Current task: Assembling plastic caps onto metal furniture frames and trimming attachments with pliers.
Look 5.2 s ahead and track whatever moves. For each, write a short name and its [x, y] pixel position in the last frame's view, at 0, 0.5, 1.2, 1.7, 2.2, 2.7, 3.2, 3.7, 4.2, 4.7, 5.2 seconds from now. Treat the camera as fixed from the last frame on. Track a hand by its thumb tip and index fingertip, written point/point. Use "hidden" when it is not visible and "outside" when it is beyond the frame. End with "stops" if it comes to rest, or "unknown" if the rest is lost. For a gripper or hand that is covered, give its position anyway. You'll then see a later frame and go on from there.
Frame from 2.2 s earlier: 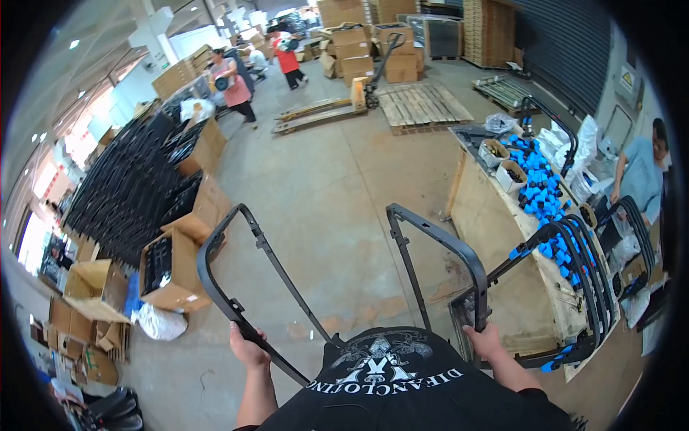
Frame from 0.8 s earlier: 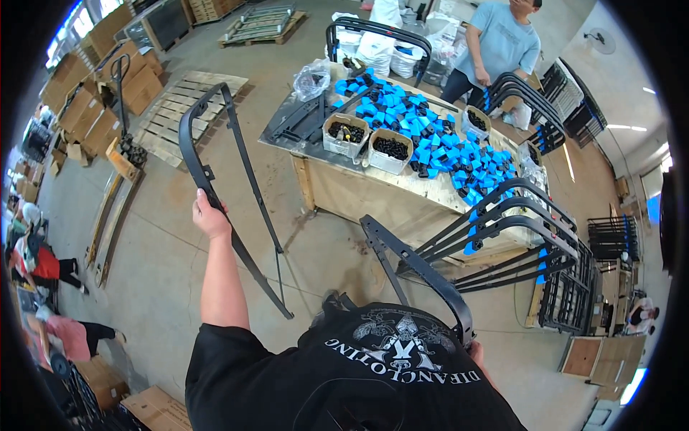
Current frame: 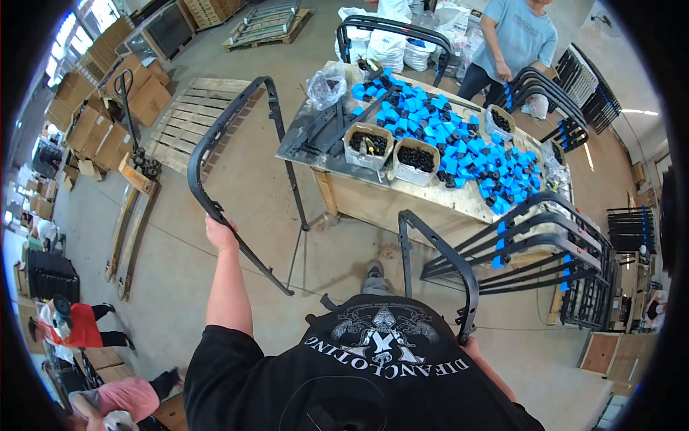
black U-shaped metal frame: [221, 124] [230, 82] [247, 47] [284, 61] [292, 59] stops
black U-shaped metal frame: [444, 246] [422, 238] [355, 241] [420, 242] [420, 252] [443, 290] [456, 365] [436, 388] [442, 336] [403, 337] [397, 308]
left hand: [206, 215]/[218, 216] [203, 183]/[212, 185] [234, 114]/[242, 118] [262, 132]/[269, 135] [273, 173]/[275, 182] [341, 221]/[339, 225] [300, 229]/[298, 231] [314, 263]/[317, 261] [363, 299]/[369, 282] [351, 272]/[351, 264] [331, 246]/[329, 258]
right hand: [451, 342]/[456, 347] [434, 319]/[437, 319] [391, 341]/[396, 343] [396, 345]/[400, 348] [395, 345]/[401, 352] [408, 375]/[414, 381] [361, 398]/[355, 404] [353, 344]/[346, 350] [329, 333]/[352, 334] [419, 393]/[412, 399] [432, 381]/[423, 382]

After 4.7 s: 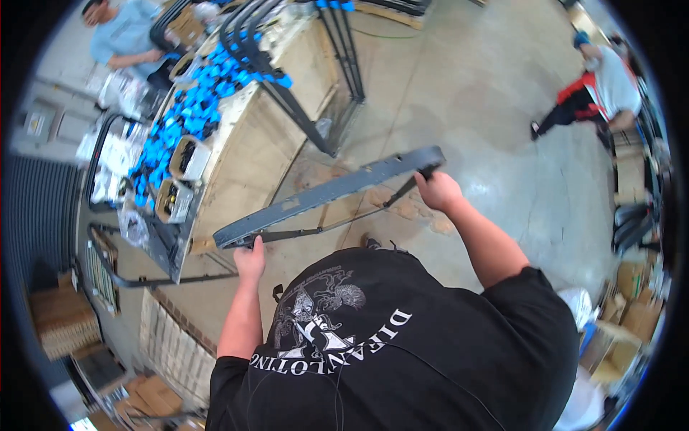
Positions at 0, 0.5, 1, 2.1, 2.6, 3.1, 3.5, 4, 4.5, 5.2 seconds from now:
black U-shaped metal frame: [332, 191] [282, 194] [180, 199] [158, 188] [153, 186] [158, 188] stops
handful of small black bolts: hidden hidden hidden hidden hidden hidden hidden [200, 167] [238, 156] [283, 136]
left hand: [259, 236]/[254, 234] [235, 251]/[247, 254] [198, 282]/[208, 279] [170, 270]/[179, 266] [200, 284]/[210, 279] [230, 313]/[238, 321] [247, 327]/[253, 334] [249, 304]/[252, 308] [185, 228]/[186, 230] [183, 202]/[183, 206]
right hand: [417, 177]/[428, 185] [395, 160]/[396, 172] [277, 123]/[282, 137] [219, 132]/[225, 140] [217, 160]/[226, 161] [189, 169]/[190, 166] [197, 173]/[196, 169] [191, 166]/[190, 165] [228, 153]/[233, 158] [274, 132]/[277, 134]

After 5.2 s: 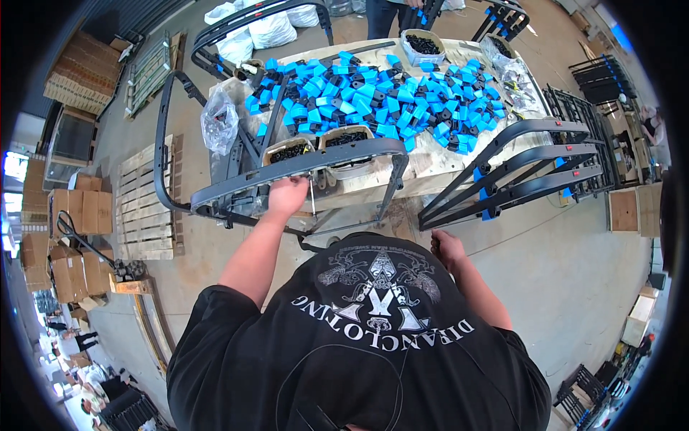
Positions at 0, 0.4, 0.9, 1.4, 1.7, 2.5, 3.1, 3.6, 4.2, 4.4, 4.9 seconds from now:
blue and black plastic cap: hidden hidden hidden hidden hidden hidden [429, 214] [358, 231] [381, 236] [388, 228] [370, 231]
blue and black plastic cap: hidden hidden hidden hidden hidden hidden [405, 207] [329, 229] [273, 198] [268, 206] [270, 205]
handful of small black bolts: [436, 246] [428, 259] [419, 273] [388, 228] [385, 214] hidden hidden hidden hidden hidden hidden
left hand: [300, 181]/[294, 177] [301, 175]/[296, 173] [295, 172]/[291, 173] [333, 208]/[336, 202] [374, 220]/[377, 209] [318, 260]/[313, 260] [339, 235]/[338, 211] [341, 239]/[336, 226] [273, 195]/[267, 203] [267, 204]/[262, 214] [369, 205]/[376, 211]
right hand: [434, 231]/[434, 237] [426, 248]/[425, 252] [417, 260]/[416, 264] [390, 217]/[382, 220] [384, 196]/[378, 204] [395, 116]/[415, 125] [436, 203]/[405, 208] [363, 220]/[364, 237] [389, 226]/[388, 244] [397, 218]/[394, 237] [373, 214]/[372, 235]

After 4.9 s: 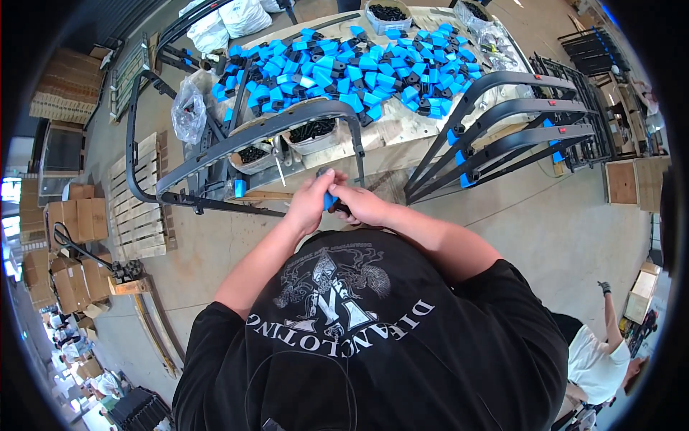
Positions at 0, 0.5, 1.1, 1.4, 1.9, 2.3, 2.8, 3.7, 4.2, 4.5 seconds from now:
blue and black plastic cap: [332, 201] [345, 197] [333, 191] [353, 194] [364, 175] [364, 167] [362, 159] stops
handful of small black bolts: hidden [363, 209] [373, 205] hidden hidden hidden [385, 176] [378, 191] [373, 185] hidden
left hand: [328, 175]/[339, 181] [359, 206]/[350, 199] [354, 190]/[348, 196] [361, 181]/[360, 183] [368, 165]/[370, 163] [365, 167]/[367, 164] [358, 178]/[351, 170] [367, 191]/[370, 183] [357, 177]/[359, 172] [350, 167]/[348, 168]
right hand: [334, 184]/[336, 206] [350, 178]/[341, 201] [362, 193]/[362, 199] [374, 170]/[373, 179] [375, 148]/[372, 156] [368, 147]/[368, 157] [386, 142]/[370, 169] [371, 154]/[360, 177] [364, 171]/[364, 179] [365, 163]/[369, 164]

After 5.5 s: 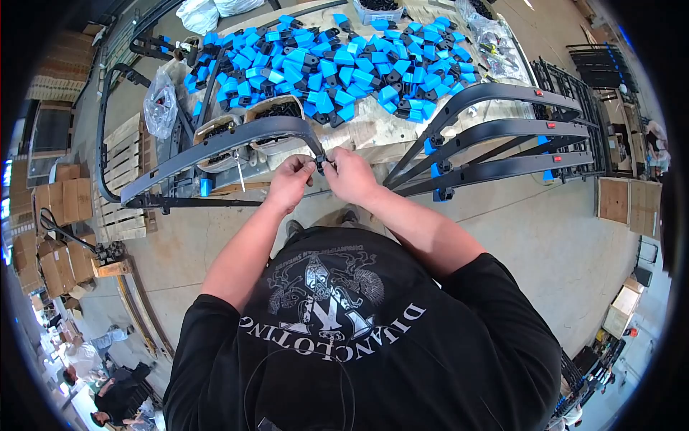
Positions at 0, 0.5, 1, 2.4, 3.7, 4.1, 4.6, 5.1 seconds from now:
blue and black plastic cap: [206, 185] [206, 185] [206, 185] [199, 220] [184, 212] [185, 212] [176, 215] [179, 217]
left hand: [312, 163]/[312, 167] [300, 156]/[302, 164] [309, 159]/[312, 171] [209, 223]/[202, 217] [170, 211]/[175, 211] [166, 208]/[171, 211] [168, 205]/[172, 209] [172, 220]/[172, 209]
right hand: [327, 165]/[335, 165] [327, 166]/[336, 164] [327, 165]/[334, 163] [211, 208]/[212, 220] [183, 227]/[194, 210] [185, 223]/[192, 209] [176, 225]/[182, 216] [179, 225]/[184, 218]

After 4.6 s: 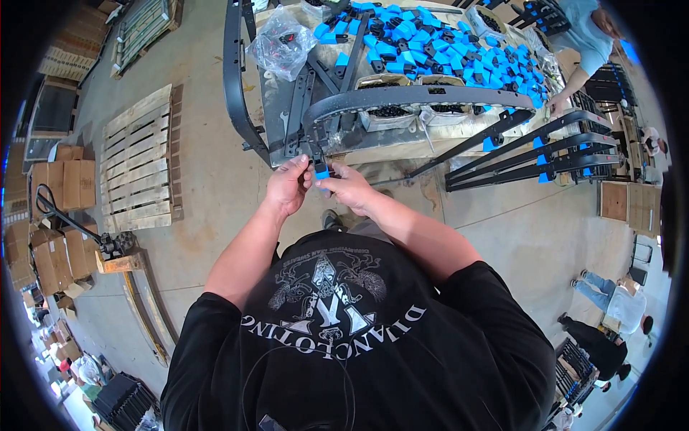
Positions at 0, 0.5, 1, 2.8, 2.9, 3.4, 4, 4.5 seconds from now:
left hand: [304, 157]/[306, 164] [308, 177]/[304, 165] [305, 156]/[305, 167] [328, 188]/[325, 180] [314, 173]/[310, 171] [313, 163]/[305, 170] stops
right hand: [318, 184]/[318, 175] [324, 184]/[320, 178] [323, 183]/[319, 181] [337, 181]/[331, 181] [335, 166]/[332, 165] [327, 161]/[327, 159] [326, 151]/[327, 159] [325, 150]/[325, 158]

